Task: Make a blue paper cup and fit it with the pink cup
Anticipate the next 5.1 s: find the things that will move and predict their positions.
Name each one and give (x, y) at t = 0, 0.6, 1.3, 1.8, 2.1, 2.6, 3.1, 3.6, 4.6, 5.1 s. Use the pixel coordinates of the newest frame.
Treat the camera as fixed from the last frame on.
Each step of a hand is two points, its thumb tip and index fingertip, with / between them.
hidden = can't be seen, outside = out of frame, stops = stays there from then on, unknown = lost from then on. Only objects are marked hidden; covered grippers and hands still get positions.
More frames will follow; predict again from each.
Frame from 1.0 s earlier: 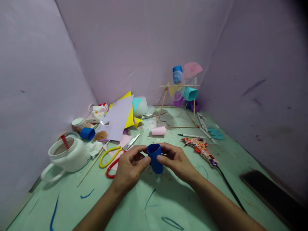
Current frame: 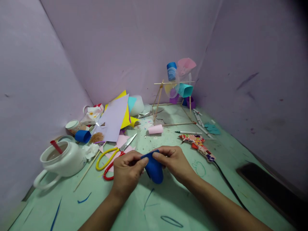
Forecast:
blue paper tube: (154, 167) (155, 167) (158, 166) (152, 152) (149, 146) (152, 148) (147, 150) (150, 151) (143, 147) (149, 154)
small pink paper cup: (155, 130) (155, 130) (155, 130) (155, 130) (155, 130) (155, 130) (155, 130) (155, 130) (162, 142) (164, 153)
left hand: (148, 158)/(148, 165) (149, 159)/(148, 166) (150, 156)/(152, 159) unknown
right hand: (151, 156)/(152, 158) (150, 161)/(153, 160) (153, 153)/(156, 159) (164, 139)/(160, 141) (153, 153)/(153, 152) (157, 149)/(158, 150) (155, 159)/(155, 138) (151, 161)/(147, 149) (168, 144)/(165, 145) (164, 161)/(162, 151)

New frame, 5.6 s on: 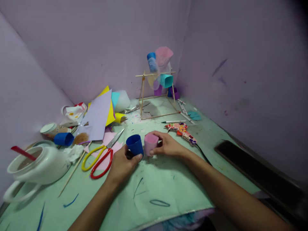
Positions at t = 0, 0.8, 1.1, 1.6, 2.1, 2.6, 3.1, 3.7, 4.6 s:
right hand: (150, 155)/(146, 140) (146, 158)/(145, 144) (147, 158)/(146, 144) (147, 157)/(145, 143) (146, 157)/(145, 142) (155, 156)/(146, 136) (197, 105)/(192, 106) (182, 112)/(181, 111) (207, 92)/(197, 91)

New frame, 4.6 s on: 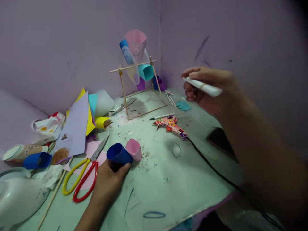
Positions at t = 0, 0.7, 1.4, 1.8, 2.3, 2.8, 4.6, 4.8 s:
blue paper tube: (119, 156) (119, 154) (118, 155) (118, 155) (118, 155) (118, 155) (110, 158) (111, 160)
white marker with orange tip: (203, 87) (161, 136) (152, 128) (145, 134) (144, 136) (144, 137) hidden hidden
left hand: (128, 162)/(123, 162) (129, 163)/(123, 160) (130, 162)/(124, 162) (130, 162)/(123, 160) (130, 162)/(124, 161) (129, 162)/(123, 160) (111, 171)/(113, 151) (113, 176)/(118, 157)
right hand: (189, 79)/(178, 80) (149, 136)/(144, 142) (145, 127)/(144, 133) (137, 135)/(136, 139) (135, 139)/(134, 143) (134, 140)/(134, 144) unknown

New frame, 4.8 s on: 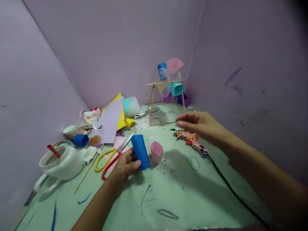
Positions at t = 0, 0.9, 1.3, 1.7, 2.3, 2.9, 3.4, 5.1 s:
blue paper tube: (141, 152) (154, 137) (178, 130) (165, 134) (139, 150) (157, 138) (170, 132) (156, 153)
small pink paper cup: (156, 152) (156, 152) (156, 152) (156, 152) (156, 152) (156, 152) (144, 133) (145, 126)
left hand: (142, 164)/(144, 152) (120, 152)/(120, 158) (127, 151)/(122, 165) (133, 153)/(125, 148) (142, 158)/(136, 145) (136, 154)/(139, 156) (142, 137)/(142, 131) (105, 165)/(113, 149)
right hand: (179, 122)/(177, 121) (162, 135)/(165, 137) (184, 127)/(187, 129) (169, 134)/(174, 138) (149, 157)/(149, 134) (163, 138)/(158, 131) (174, 129)/(167, 132) (154, 153)/(152, 151)

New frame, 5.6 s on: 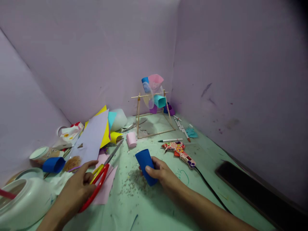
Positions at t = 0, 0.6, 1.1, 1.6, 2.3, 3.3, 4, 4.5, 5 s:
blue paper tube: (147, 167) (147, 166) (143, 178) (140, 187) (138, 196) (149, 166) (149, 167) (150, 167) (148, 170)
scissors with red and yellow handles: (101, 171) (108, 178) (105, 182) (105, 182) (110, 185) hidden (122, 187) stops
left hand: (96, 182)/(99, 163) (119, 173)/(119, 170) (122, 174)/(119, 168) (126, 177)/(119, 167) (130, 178)/(122, 169) unknown
right hand: (144, 169)/(143, 161) (146, 165)/(143, 157) (142, 177)/(138, 170) (137, 197)/(134, 180) (135, 197)/(128, 186) (145, 170)/(144, 166) (146, 169)/(144, 169) (147, 168)/(145, 168) (144, 171)/(145, 172)

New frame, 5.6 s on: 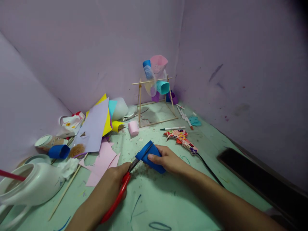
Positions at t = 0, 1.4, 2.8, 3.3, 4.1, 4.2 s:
blue paper tube: (153, 159) (149, 162) (141, 176) (140, 159) (136, 163) (137, 163)
scissors with red and yellow handles: (128, 174) (108, 166) stops
blue paper strip: (144, 151) (144, 203) stops
left hand: (128, 181)/(137, 179) (132, 169)/(132, 159) (125, 169)/(132, 164) (119, 158)/(115, 171) (133, 168)/(135, 167) (134, 168)/(135, 167)
right hand: (145, 157)/(147, 158) (144, 176)/(141, 163) (144, 167)/(140, 160) (142, 166)/(141, 154) (139, 169)/(139, 159) (139, 169)/(139, 159)

